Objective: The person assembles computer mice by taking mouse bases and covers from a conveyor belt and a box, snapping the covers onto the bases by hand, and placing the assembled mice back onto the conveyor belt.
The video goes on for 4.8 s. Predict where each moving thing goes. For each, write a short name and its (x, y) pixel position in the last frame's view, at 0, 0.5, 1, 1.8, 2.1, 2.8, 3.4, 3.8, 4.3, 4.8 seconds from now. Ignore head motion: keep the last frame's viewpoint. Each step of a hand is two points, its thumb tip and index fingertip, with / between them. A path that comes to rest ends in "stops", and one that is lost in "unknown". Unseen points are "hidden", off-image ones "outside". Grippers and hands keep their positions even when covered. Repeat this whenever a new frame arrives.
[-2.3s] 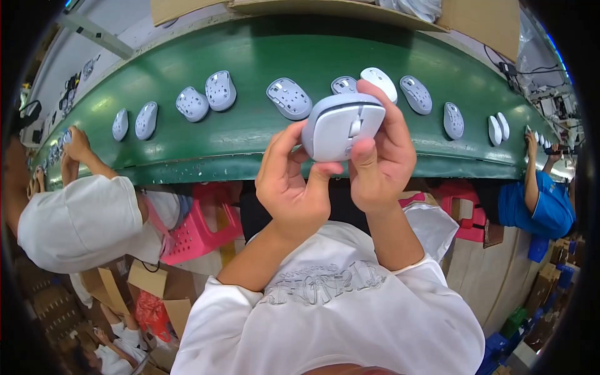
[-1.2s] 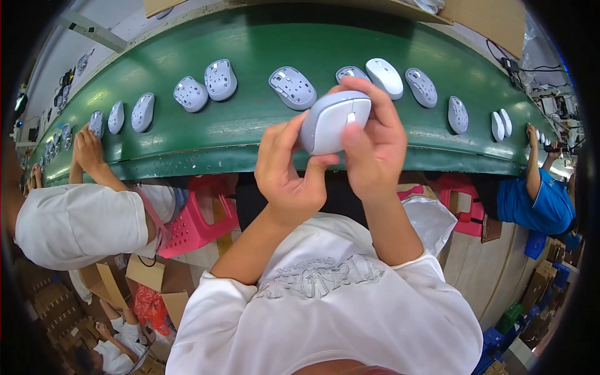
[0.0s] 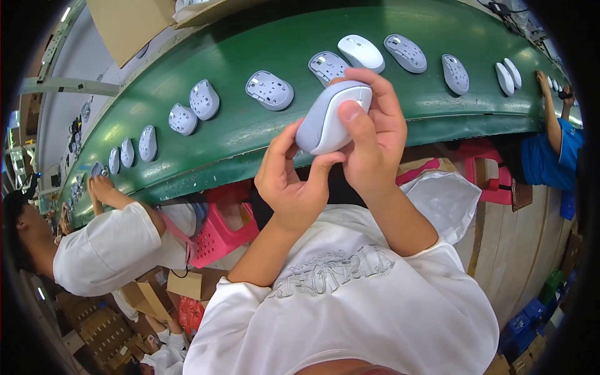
white and grey computer mouse: (334, 117) (322, 128) (300, 139) (316, 113) (478, 38) (464, 51) (480, 53) stops
grey mouse base: (455, 74) (455, 74) (455, 74) (455, 74) (455, 74) (455, 74) (460, 72) (294, 55) (199, 75) (191, 71)
left hand: (329, 152)/(300, 125) (329, 161)/(295, 137) (309, 162)/(275, 138) (313, 145)/(289, 114) (462, 53)/(455, 30) (459, 50)/(442, 34) (455, 72)/(457, 50) (290, 95)/(279, 68) (206, 98)/(201, 86) (202, 94)/(195, 82)
right hand: (336, 116)/(348, 72) (320, 128)/(336, 79) (316, 124)/(307, 84) (315, 140)/(340, 82) (464, 53)/(480, 31) (467, 69)/(480, 73) (456, 84)/(456, 78) (309, 71)/(308, 46) outside outside

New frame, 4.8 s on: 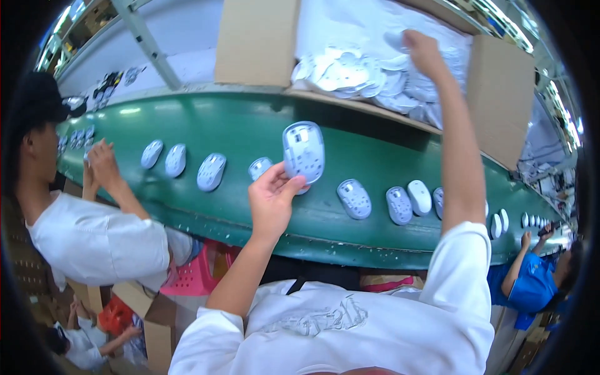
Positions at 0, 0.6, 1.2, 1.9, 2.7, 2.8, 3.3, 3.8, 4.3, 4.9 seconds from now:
grey mouse base: (304, 153) (340, 247) (319, 236) (287, 274) (331, 236) (336, 243) (330, 249) (317, 256) (316, 261) (324, 264)
white mouse cover: (397, 40) (357, 254) (319, 251) (278, 291) (329, 247) (334, 254) (342, 250) (326, 262) (320, 268) (339, 267)
left hand: (306, 178)/(299, 162) (332, 268)/(337, 244) (314, 278)/(306, 247) (300, 299)/(287, 250) (325, 264)/(316, 240) (328, 267)/(319, 244) (326, 264)/(316, 246) (314, 269)/(307, 251) (311, 274)/(305, 254) (322, 279)/(309, 257)
right hand: (405, 40)/(402, 36) (353, 264)/(342, 249) (317, 291)/(342, 242) (305, 304)/(330, 271) (335, 262)/(347, 229) (335, 261)/(346, 231) (345, 254)/(349, 220) (333, 263)/(335, 229) (325, 272)/(323, 245) (347, 259)/(350, 233)

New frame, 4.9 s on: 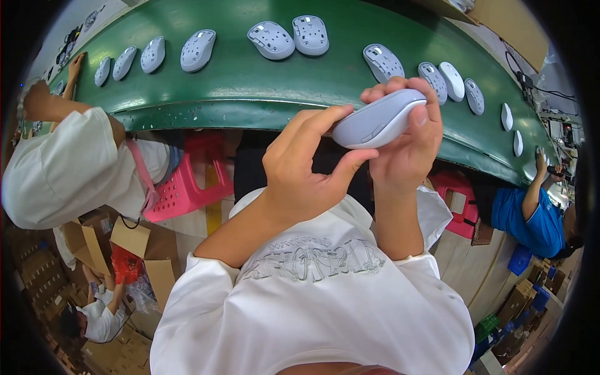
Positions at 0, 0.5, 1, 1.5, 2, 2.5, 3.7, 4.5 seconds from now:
grey mouse base: (375, 116) (386, 123) (382, 139) (385, 138) (383, 146) (343, 126) (322, 123) (403, 23)
white mouse cover: (392, 127) (400, 135) (393, 151) (397, 144) (390, 149) (349, 129) (333, 131) (422, 22)
left hand: (360, 151)/(348, 110) (368, 151)/(359, 117) (360, 156)/(348, 124) (359, 155)/(356, 127) (355, 165)/(352, 138) (332, 151)/(322, 116) (309, 153)/(303, 120) (394, 39)/(400, 8)
right hand: (407, 111)/(406, 78) (429, 126)/(426, 88) (411, 146)/(423, 96) (400, 153)/(409, 83) (403, 152)/(410, 93) (359, 121)/(368, 78) (330, 132)/(338, 87) (413, 32)/(428, 16)

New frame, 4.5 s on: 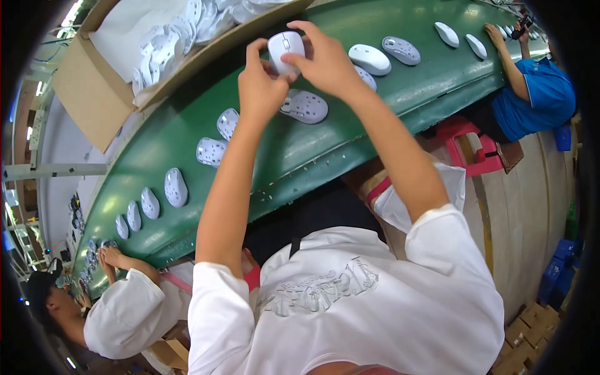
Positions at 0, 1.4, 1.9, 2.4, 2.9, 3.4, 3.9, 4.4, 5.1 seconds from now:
grey mouse base: (284, 56) (299, 50) stops
white mouse cover: (287, 49) (299, 45) stops
grey mouse base: (401, 51) (405, 42) (203, 119) (173, 145) (177, 154) (178, 167) (185, 179) (194, 178) (184, 197)
white mouse cover: hidden hidden hidden (145, 16) (183, 144) (186, 159) (191, 170) (197, 163) (176, 218)
left hand: (286, 78)/(268, 48) (358, 85)/(347, 62) (221, 146)/(196, 130) (185, 168)/(173, 159) (202, 174)/(181, 164) (216, 193)/(185, 180) (217, 199)/(181, 191) (220, 202)/(184, 194) (214, 234)/(183, 206)
right hand: (291, 62)/(291, 33) (403, 47)/(408, 35) (206, 93)/(209, 55) (157, 30)/(160, 23) (207, 166)/(203, 151) (216, 176)/(208, 148) (219, 197)/(201, 164) (217, 189)/(215, 151) (196, 242)/(186, 192)

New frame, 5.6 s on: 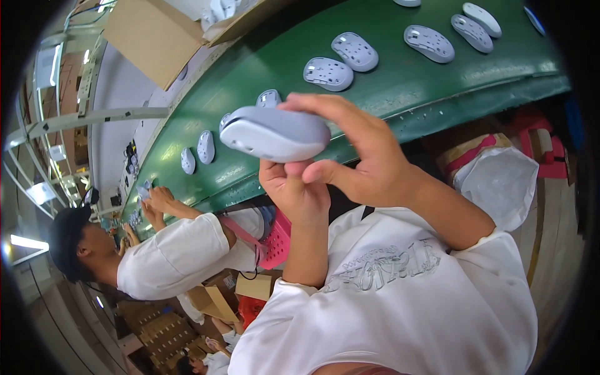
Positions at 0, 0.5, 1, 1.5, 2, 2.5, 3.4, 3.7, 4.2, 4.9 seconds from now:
grey mouse base: (279, 126) (304, 122) (311, 120) (326, 141) (323, 145) (335, 138) (367, 6) (364, 7) outside outside
white mouse cover: (269, 142) (312, 139) (328, 115) (340, 132) (338, 154) (349, 144) outside (361, 1) outside outside
grey mouse base: (472, 33) (472, 33) (472, 33) (472, 33) (472, 33) (472, 33) (479, 36) (474, 31) (376, 27) (239, 82)
left hand: (299, 160)/(278, 128) (343, 163)/(306, 138) (347, 154)/(309, 133) (350, 164)/(314, 148) (354, 171)/(315, 151) (356, 166)/(323, 146) (367, 7)/outside (358, 6)/outside (381, 68)/(361, 43) (245, 111)/(238, 104)
right hand: (309, 169)/(298, 103) (311, 149)/(295, 108) (307, 135)/(296, 84) (317, 138)/(306, 94) (339, 145)/(309, 113) (338, 142)/(322, 107) (480, 43)/(495, 34) (473, 42)/(487, 29) (373, 47)/(372, 32) (220, 1)/(214, 3)

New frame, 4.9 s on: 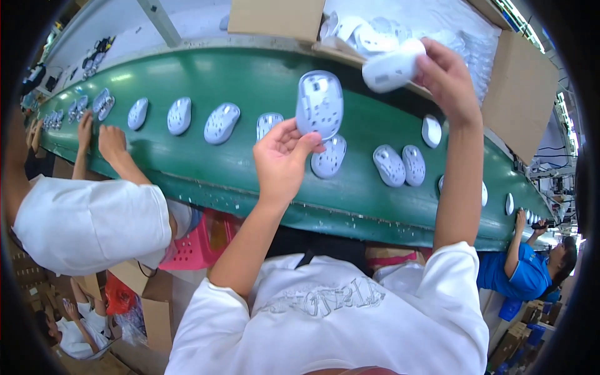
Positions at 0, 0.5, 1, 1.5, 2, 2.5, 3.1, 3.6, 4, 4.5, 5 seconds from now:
grey mouse base: (320, 105) (359, 173) (392, 215) (403, 212) (384, 203) (417, 253) (422, 226) (388, 237) (387, 247) (377, 252) (381, 260)
white mouse cover: (394, 66) (402, 150) (418, 188) (423, 204) (372, 203) (332, 235) (375, 211) (382, 231) (394, 240) (381, 251) (383, 258)
left hand: (311, 139)/(303, 123) (353, 205)/(344, 177) (377, 233)/(370, 210) (382, 242)/(385, 220) (354, 228)/(349, 199) (341, 244)/(330, 202) (357, 233)/(345, 204) (368, 246)/(363, 223) (361, 250)/(368, 232) (351, 252)/(360, 234) (352, 255)/(364, 242)
right hand: (415, 64)/(404, 53) (420, 174)/(413, 154) (408, 226)/(394, 221) (408, 235)/(392, 224) (384, 235)/(406, 200) (349, 255)/(380, 226) (381, 236)/(400, 199) (391, 222)/(396, 192) (388, 256)/(407, 206) (406, 266)/(398, 217) (386, 267)/(394, 225)

